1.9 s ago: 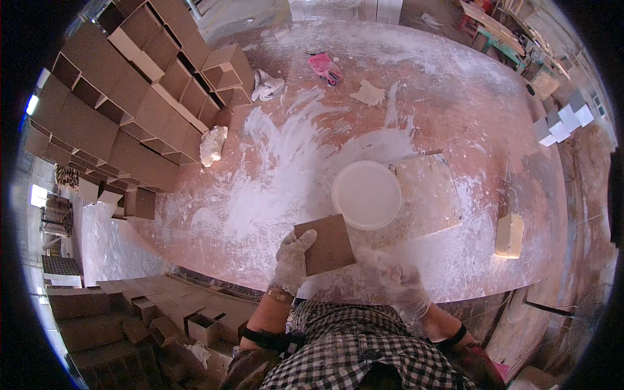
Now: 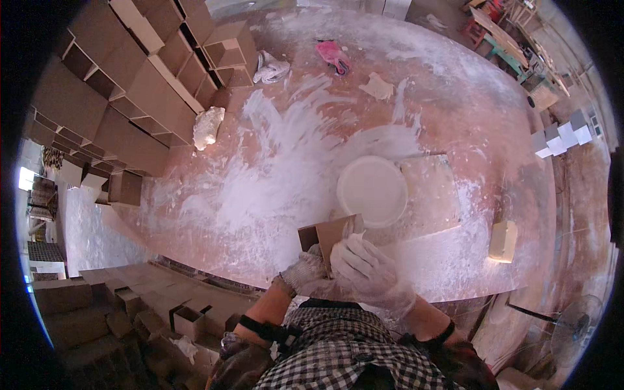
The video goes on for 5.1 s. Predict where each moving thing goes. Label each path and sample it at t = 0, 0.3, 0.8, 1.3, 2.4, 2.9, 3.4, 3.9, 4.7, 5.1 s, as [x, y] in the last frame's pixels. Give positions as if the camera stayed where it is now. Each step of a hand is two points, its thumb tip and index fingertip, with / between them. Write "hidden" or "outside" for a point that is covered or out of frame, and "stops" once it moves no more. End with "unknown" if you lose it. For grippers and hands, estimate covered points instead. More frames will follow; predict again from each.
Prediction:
paint-soaked white rag: [349, 249] [351, 267] [347, 228] [332, 220] [363, 288] [339, 225] [379, 269] [378, 276] [362, 235] [354, 225]
left hand: [329, 273]/[333, 256] [333, 272]/[338, 252] [330, 268]/[337, 253] [339, 271]/[341, 246] [340, 266]/[345, 248] [333, 256]/[339, 242] [332, 269]/[337, 248] [317, 256]/[322, 239] [332, 245]/[336, 236] [324, 229]/[329, 223]
right hand: [352, 276]/[339, 256] [351, 275]/[343, 257] [352, 260]/[338, 242] [342, 255]/[325, 232] [369, 306]/[355, 296] [347, 246]/[332, 230] [390, 282]/[377, 269] [384, 289]/[374, 273] [358, 257]/[355, 236] [357, 247]/[351, 224]

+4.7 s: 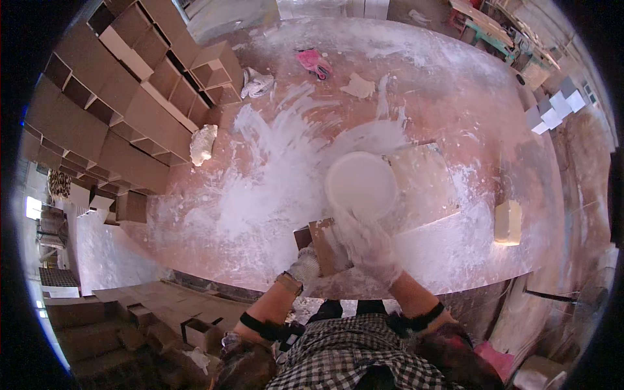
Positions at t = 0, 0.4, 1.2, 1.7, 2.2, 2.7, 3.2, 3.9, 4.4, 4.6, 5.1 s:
open-ended wooden box: [327, 248] [328, 246] [335, 241] [338, 241] [337, 243] [332, 242] [329, 242] [326, 246] [330, 244] [329, 243] [334, 246]
paint-soaked white rag: [351, 229] [343, 221] [347, 265] [339, 260] [356, 228] [374, 281] [351, 235] [336, 245] [330, 237] [330, 239] [328, 229]
left hand: [329, 246]/[334, 237] [320, 231]/[326, 224] [335, 241]/[338, 228] [346, 253]/[344, 236] [340, 242]/[341, 232] [328, 248]/[332, 238] [327, 235]/[336, 230] [332, 238]/[335, 231] [336, 240]/[343, 229] [338, 244]/[342, 235] [348, 245]/[345, 232]
right hand: [350, 252]/[343, 231] [348, 243]/[339, 220] [353, 287]/[335, 279] [346, 284]/[326, 273] [362, 247]/[356, 223] [373, 302]/[366, 288] [348, 258]/[341, 241] [338, 270]/[325, 250] [334, 259]/[322, 242] [331, 268]/[319, 253] [331, 258]/[322, 240]

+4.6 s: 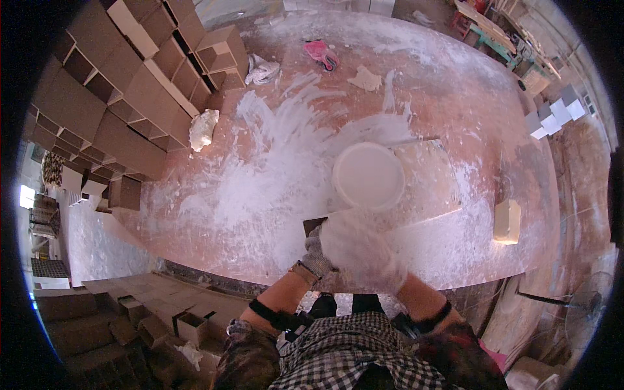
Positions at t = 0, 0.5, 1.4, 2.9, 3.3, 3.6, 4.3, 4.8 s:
paint-soaked white rag: [339, 232] [338, 221] [360, 255] [363, 253] [352, 255] [353, 231] [359, 273] [356, 255]
left hand: [341, 239]/[345, 230] [351, 240]/[348, 227] [334, 233]/[338, 225] [332, 231]/[339, 228] [344, 233]/[341, 220] [349, 239]/[345, 221] stops
right hand: [339, 262]/[328, 245] [341, 251]/[332, 232] [363, 268]/[350, 255] [358, 269]/[356, 258] [349, 276]/[343, 259] [349, 249]/[336, 231] [359, 299]/[346, 285] [358, 281]/[345, 268]

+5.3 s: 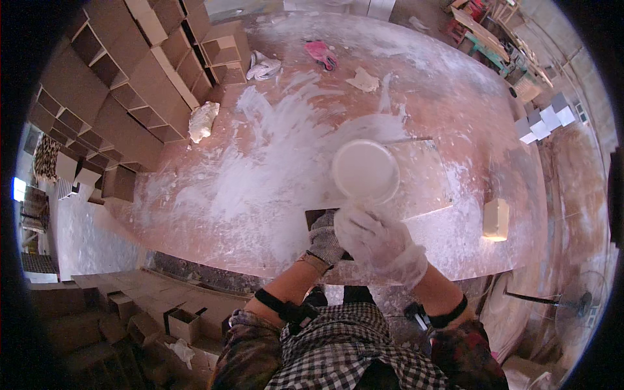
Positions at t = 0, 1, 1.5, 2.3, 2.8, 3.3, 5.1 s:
open-ended wooden box: [339, 232] [331, 228] [325, 212] [315, 193] [322, 181] [334, 196] [336, 252]
paint-soaked white rag: [352, 220] [371, 254] [365, 248] [422, 220] [326, 262] [481, 289] [415, 189]
left hand: [352, 231]/[350, 217] [334, 231]/[332, 215] [330, 228]/[325, 205] [315, 214]/[314, 193] [315, 189]/[319, 177] [322, 179]/[336, 172] [337, 277]/[332, 260]
right hand: [356, 248]/[341, 230] [361, 276]/[356, 260] [350, 261]/[336, 227] [400, 204]/[396, 187] [320, 263]/[313, 244] [444, 248]/[440, 213] [403, 189]/[402, 181]

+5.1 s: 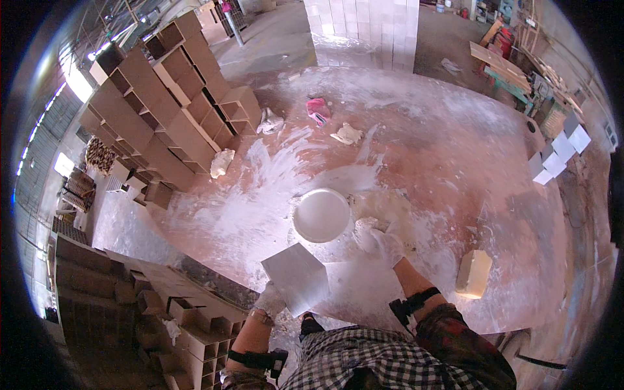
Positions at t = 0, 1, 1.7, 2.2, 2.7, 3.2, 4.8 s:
open-ended wooden box: [296, 278] [377, 292] [375, 293] [382, 290] [385, 286] [374, 295] [385, 294]
yellow sponge block: [474, 274] [453, 272] [404, 301] [434, 282] [397, 347] [415, 313] [389, 340]
left hand: [291, 298]/[292, 283] [370, 305]/[379, 293] [382, 305]/[389, 290] [378, 302]/[390, 287] [381, 295]/[387, 285] [373, 300]/[380, 289] [387, 299]/[391, 290]
right hand: [373, 235]/[375, 227] [453, 273]/[466, 257] [400, 318]/[411, 294] [421, 294]/[438, 272] [394, 357]/[404, 336] [401, 326]/[427, 302] [387, 351]/[397, 332]

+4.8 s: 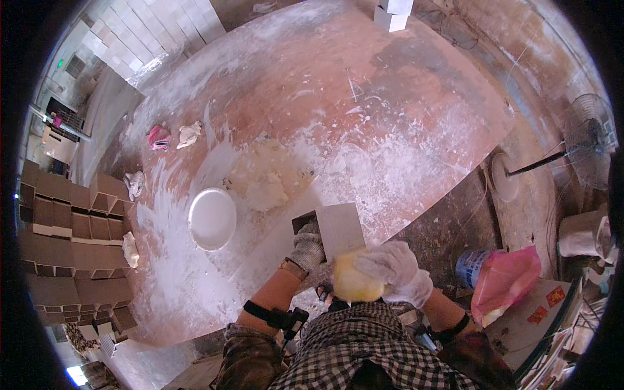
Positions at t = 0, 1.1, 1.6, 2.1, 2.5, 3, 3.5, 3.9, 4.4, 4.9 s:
open-ended wooden box: [330, 232] [329, 239] [328, 226] [283, 196] [270, 208] [254, 191] [242, 191] [182, 216] [176, 241] [185, 242]
yellow sponge block: [358, 276] [354, 265] [343, 205] [367, 274] [295, 287] [345, 297] [300, 302] [345, 282] [349, 274] [331, 294]
left hand: [335, 235]/[332, 224] [336, 237]/[336, 225] [330, 231]/[331, 217] [281, 201]/[284, 183] [302, 207]/[313, 184] [247, 193]/[268, 160] [224, 182]/[264, 167] [142, 211]/[164, 186] [162, 239]/[181, 214] [161, 241]/[176, 210]
right hand: [374, 281]/[360, 261] [371, 268]/[359, 247] [359, 225]/[354, 187] [376, 301]/[377, 246] [320, 306]/[278, 310] [356, 306]/[333, 297] [323, 309]/[280, 315] [358, 282]/[359, 262] [351, 296]/[350, 247] [325, 320]/[331, 255]

